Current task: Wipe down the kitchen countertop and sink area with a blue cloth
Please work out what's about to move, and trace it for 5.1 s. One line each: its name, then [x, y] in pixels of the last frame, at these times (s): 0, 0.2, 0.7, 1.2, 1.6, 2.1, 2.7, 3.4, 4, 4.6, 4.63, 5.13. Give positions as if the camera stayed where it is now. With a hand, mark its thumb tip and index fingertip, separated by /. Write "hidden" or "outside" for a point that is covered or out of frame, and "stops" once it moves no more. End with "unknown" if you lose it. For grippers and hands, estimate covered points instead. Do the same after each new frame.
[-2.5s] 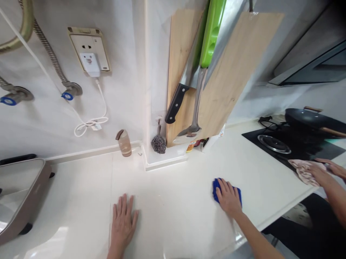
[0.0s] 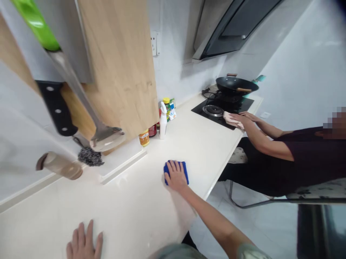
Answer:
blue cloth: [176, 173] [154, 196] [176, 222] [171, 226] outside outside [81, 199] [124, 223] [159, 175] [151, 168] [149, 170] [118, 195]
left hand: [99, 236]/[91, 222] [98, 238]/[91, 225] outside outside outside outside outside outside stops
right hand: [166, 174]/[168, 163] [142, 203]/[142, 186] [171, 229]/[162, 214] [171, 231]/[160, 217] outside outside [76, 204]/[72, 195] [125, 230]/[113, 220] [160, 176]/[155, 166] [148, 169]/[150, 159] [146, 171]/[149, 160] [112, 199]/[115, 184]

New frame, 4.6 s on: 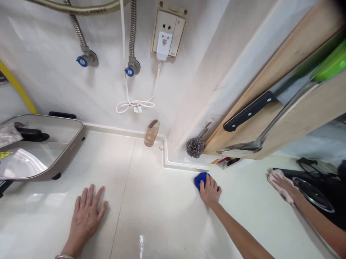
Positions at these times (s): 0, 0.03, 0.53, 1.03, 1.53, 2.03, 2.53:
blue cloth: [204, 183] [201, 183] [171, 180] [138, 176] [136, 204] [141, 204] [141, 201]
left hand: [105, 204]/[102, 188] [105, 204]/[102, 188] [104, 204]/[102, 189] [103, 205]/[101, 190] [101, 205]/[100, 191] [134, 204]/[135, 199] [131, 189]/[131, 188]
right hand: [202, 182]/[207, 175] [200, 182]/[205, 175] [167, 179]/[173, 169] [133, 178]/[136, 165] [135, 206]/[138, 187] unknown

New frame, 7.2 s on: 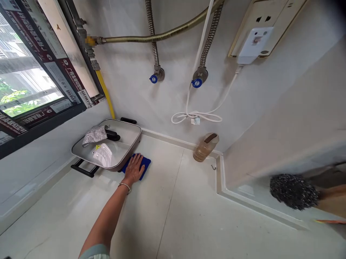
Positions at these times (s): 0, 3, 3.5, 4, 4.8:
blue cloth: [137, 166] [80, 181] [85, 179] [112, 195] [195, 226]
left hand: [144, 165]/[143, 156] [87, 174]/[78, 171] [94, 170]/[85, 166] [119, 189]/[112, 179] [207, 229]/[200, 208]

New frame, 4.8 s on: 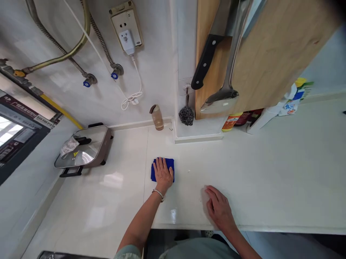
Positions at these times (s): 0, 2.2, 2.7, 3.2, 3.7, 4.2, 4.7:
blue cloth: [163, 170] [118, 219] [74, 224] [49, 233] [67, 234] [121, 238] [171, 214]
left hand: [170, 168]/[164, 158] [127, 211]/[117, 203] [81, 212]/[70, 212] [55, 220]/[45, 222] [76, 225]/[63, 226] [129, 228]/[115, 220] [181, 215]/[171, 197]

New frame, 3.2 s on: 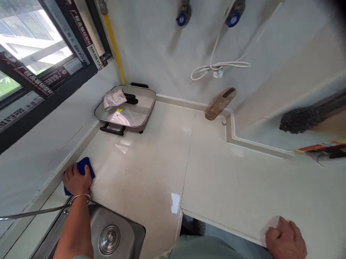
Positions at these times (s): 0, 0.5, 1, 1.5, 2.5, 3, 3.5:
blue cloth: [79, 176] [100, 185] [159, 210] [220, 211] [332, 212] [326, 211] [285, 209]
left hand: [86, 166]/[75, 164] [109, 179]/[95, 175] [167, 204]/[153, 191] [226, 214]/[222, 194] outside [246, 177]/[237, 163] [213, 174]/[204, 160]

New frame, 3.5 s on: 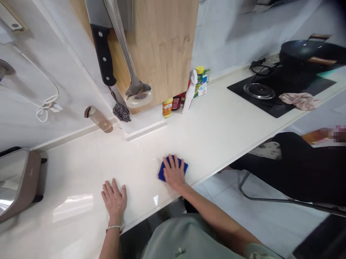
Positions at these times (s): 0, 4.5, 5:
blue cloth: [172, 170] [212, 152] [235, 130]
right hand: [164, 170]/[164, 159] [204, 158]/[199, 147] [225, 130]/[225, 124]

